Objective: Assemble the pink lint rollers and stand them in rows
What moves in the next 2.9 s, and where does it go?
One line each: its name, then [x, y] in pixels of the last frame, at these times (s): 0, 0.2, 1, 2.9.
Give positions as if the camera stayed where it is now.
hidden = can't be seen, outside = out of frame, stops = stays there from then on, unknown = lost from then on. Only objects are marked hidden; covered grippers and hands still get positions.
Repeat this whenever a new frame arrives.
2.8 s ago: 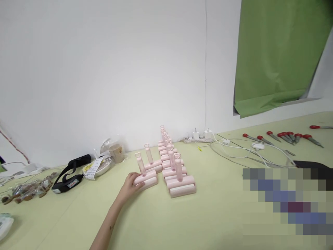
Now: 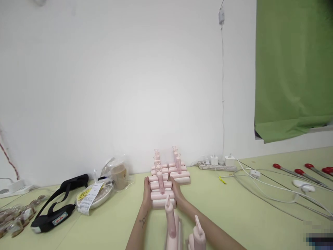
pink lint roller: [173, 231] [173, 231] [203, 207] [163, 197]
pink lint roller: [198, 240] [198, 240] [232, 221] [189, 194]

